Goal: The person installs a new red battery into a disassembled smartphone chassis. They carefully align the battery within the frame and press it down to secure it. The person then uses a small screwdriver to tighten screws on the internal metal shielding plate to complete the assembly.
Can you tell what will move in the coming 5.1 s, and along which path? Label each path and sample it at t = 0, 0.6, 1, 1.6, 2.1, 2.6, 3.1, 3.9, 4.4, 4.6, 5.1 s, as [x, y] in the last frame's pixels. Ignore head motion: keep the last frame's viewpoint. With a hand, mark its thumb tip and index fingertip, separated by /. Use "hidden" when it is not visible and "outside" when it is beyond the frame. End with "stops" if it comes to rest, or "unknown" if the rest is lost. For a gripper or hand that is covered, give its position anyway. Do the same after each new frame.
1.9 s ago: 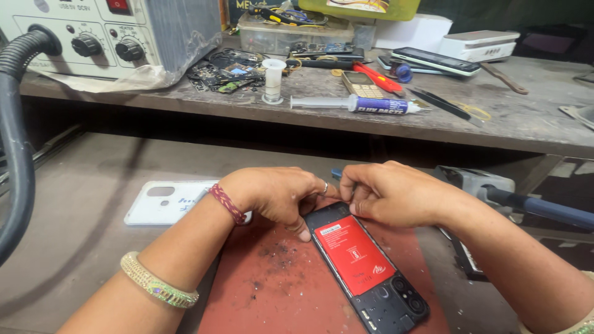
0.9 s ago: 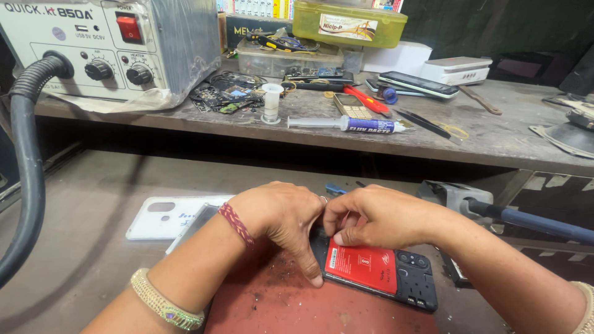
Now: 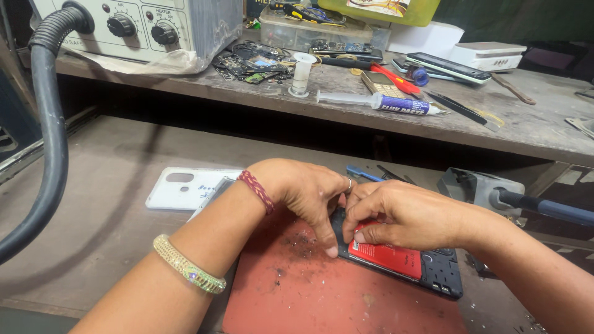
black smartphone with red battery: [395, 258] [403, 256] [407, 252] [411, 257] [412, 257] [411, 256] [413, 257] [411, 257] [412, 256] [411, 255] [411, 264]
left hand: [326, 258]/[340, 211] [345, 248]/[347, 215] [337, 260]/[337, 212] [348, 241]/[344, 223] [350, 253]/[348, 223] [350, 259]/[353, 225] [351, 259]/[353, 227] [351, 251]/[344, 226] [350, 248]/[350, 228] [349, 248]/[350, 225] [348, 254]/[350, 231]
right hand: [358, 247]/[344, 240] [371, 238]/[356, 231] [370, 260]/[363, 217] [371, 259]/[362, 232] [369, 268]/[369, 231] [374, 273]/[359, 230] [378, 272]/[359, 226] [384, 274]/[371, 230] [371, 276]/[371, 232] [379, 274]/[375, 233] [378, 248]/[366, 226]

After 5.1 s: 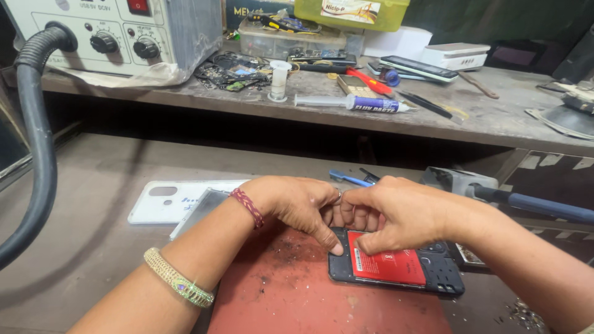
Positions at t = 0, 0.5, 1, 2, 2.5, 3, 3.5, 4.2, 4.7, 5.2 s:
left hand: [335, 256]/[336, 234] [335, 258]/[337, 237] [332, 257]/[337, 238] [334, 255]/[344, 232] [337, 259]/[338, 234] [346, 276]/[333, 242] [343, 279]/[334, 241] [343, 277]/[332, 241] [349, 238]/[330, 227] [346, 241]/[331, 230]
right hand: [362, 248]/[350, 227] [360, 282]/[357, 231] [359, 277]/[345, 231] [361, 277]/[353, 236] [361, 273]/[351, 233] [357, 277]/[345, 229] [353, 279]/[342, 225] [356, 274]/[339, 222] [370, 252]/[364, 225] [369, 256]/[376, 228]

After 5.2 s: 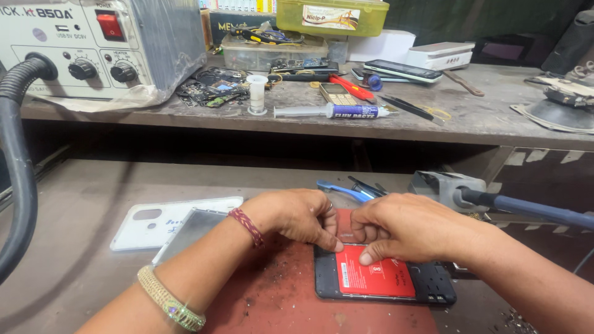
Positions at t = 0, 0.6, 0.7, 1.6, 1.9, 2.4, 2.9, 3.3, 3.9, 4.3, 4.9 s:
black smartphone with red battery: [383, 274] [381, 273] [380, 272] [373, 274] [373, 271] [372, 266] [370, 262] [359, 250] [353, 256] [354, 256] [348, 253]
left hand: [338, 254]/[324, 242] [345, 271]/[341, 242] [346, 271]/[341, 241] [354, 288]/[352, 248] [352, 300]/[352, 246] [352, 296]/[352, 244] [349, 290]/[353, 241] [337, 275]/[342, 227] [368, 280]/[349, 236] [370, 283]/[351, 235] [374, 285]/[365, 234]
right hand: [361, 269]/[367, 239] [383, 256]/[396, 234] [383, 256]/[396, 232] [421, 304]/[387, 244] [421, 303]/[384, 239] [418, 297]/[385, 238] [415, 298]/[380, 234] [397, 287]/[375, 223] [395, 285]/[362, 230] [405, 280]/[365, 229] [407, 285]/[365, 226]

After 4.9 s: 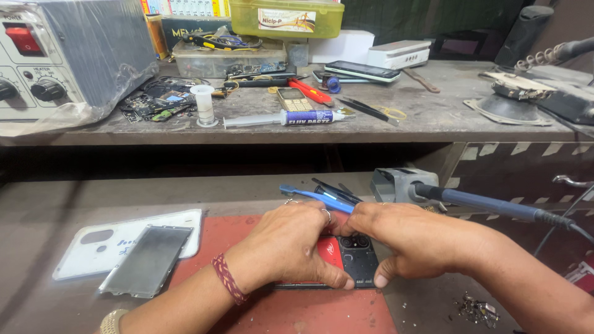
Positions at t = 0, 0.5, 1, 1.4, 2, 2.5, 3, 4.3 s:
black smartphone with red battery: [320, 262] [324, 264] [325, 268] [323, 268] [330, 273] [331, 274] [330, 276] [332, 269]
left hand: [346, 293]/[336, 240] [347, 295]/[331, 242] [345, 298]/[326, 246] [338, 290]/[330, 248] [273, 284]/[285, 245] [286, 296]/[290, 242] [285, 296]/[292, 243] [226, 246]/[235, 227]
right hand: [380, 288]/[337, 232] [382, 282]/[346, 235] [378, 266]/[360, 236] [378, 259]/[359, 238] [316, 286]/[308, 248] [306, 288]/[305, 245] [306, 288]/[307, 247] [283, 256]/[269, 254]

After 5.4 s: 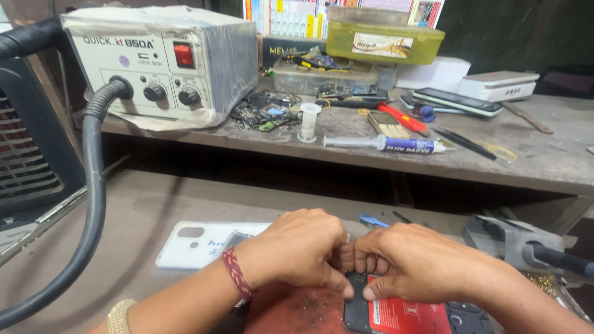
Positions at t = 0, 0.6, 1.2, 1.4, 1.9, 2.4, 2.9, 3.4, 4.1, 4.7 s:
black smartphone with red battery: [416, 310] [412, 309] [414, 294] [422, 299] [438, 290] [457, 256] [462, 253] [421, 298] [422, 311] [422, 311]
blue toothbrush: [376, 222] [376, 222] [376, 222] [376, 222] [376, 222] [376, 222] [376, 222] [376, 222] [376, 222] [452, 257]
left hand: [343, 297]/[338, 270] [346, 265]/[346, 252] [359, 245]/[369, 236] [362, 244]/[367, 235] [369, 217]/[357, 230] [367, 226]/[380, 205] [365, 215]/[374, 206] [359, 218]/[362, 204] [376, 215]/[384, 203] [381, 229]/[380, 222]
right hand: [374, 301]/[370, 272] outside/[370, 261] [402, 317]/[379, 242] [392, 263]/[371, 234] [392, 229]/[386, 242] [405, 189]/[397, 205] [407, 187]/[400, 199] [378, 249]/[374, 254] [454, 223]/[442, 221] [445, 244]/[439, 239]

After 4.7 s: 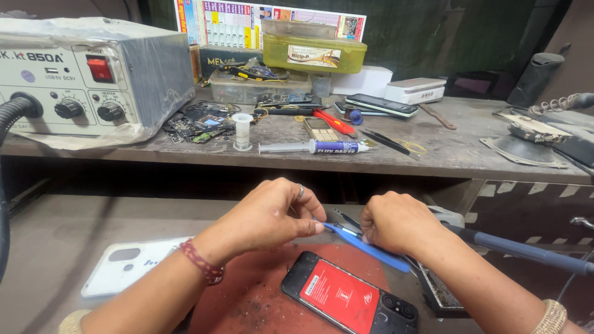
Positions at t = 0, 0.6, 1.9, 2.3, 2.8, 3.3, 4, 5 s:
small teal and black screwdriver: [353, 233] [341, 220] [299, 237] [303, 239] [301, 245] [314, 230] [312, 246] [300, 258]
blue toothbrush: [366, 248] [361, 247] [344, 276] stops
left hand: [314, 231]/[313, 225] [323, 227]/[326, 204] [235, 289]/[238, 288] [268, 274]/[271, 269] [284, 293]/[285, 288] [290, 259]/[289, 252] [268, 266]/[272, 266] [192, 291]/[236, 243]
right hand: [375, 238]/[370, 234] [355, 234]/[358, 223] [298, 251]/[306, 238] [299, 245]/[301, 241] [298, 250]/[299, 248] [308, 236]/[318, 238] [312, 257]/[312, 244] [300, 262]/[307, 248]

